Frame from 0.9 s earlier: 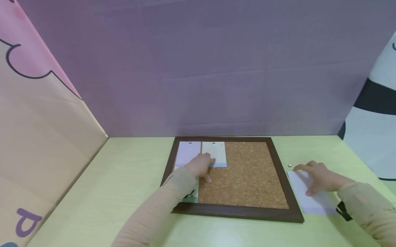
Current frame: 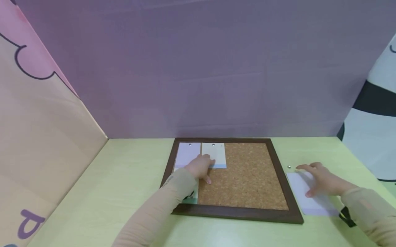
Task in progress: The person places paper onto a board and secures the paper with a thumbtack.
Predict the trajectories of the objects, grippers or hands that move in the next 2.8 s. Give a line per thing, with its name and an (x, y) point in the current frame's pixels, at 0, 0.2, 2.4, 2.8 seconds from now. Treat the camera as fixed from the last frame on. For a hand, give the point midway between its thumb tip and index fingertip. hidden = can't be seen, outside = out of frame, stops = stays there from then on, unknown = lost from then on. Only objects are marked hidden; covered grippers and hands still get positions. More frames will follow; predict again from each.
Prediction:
pale lavender note paper: (310, 193) (310, 193) hidden (305, 181)

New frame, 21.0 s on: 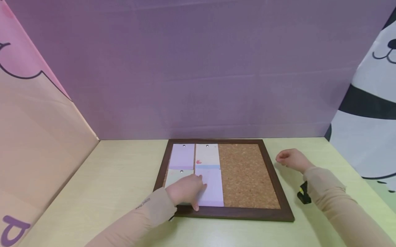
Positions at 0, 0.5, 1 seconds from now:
silver thumbtack: (277, 161) (275, 156) (269, 157)
right hand: (277, 161) (273, 157) (268, 157)

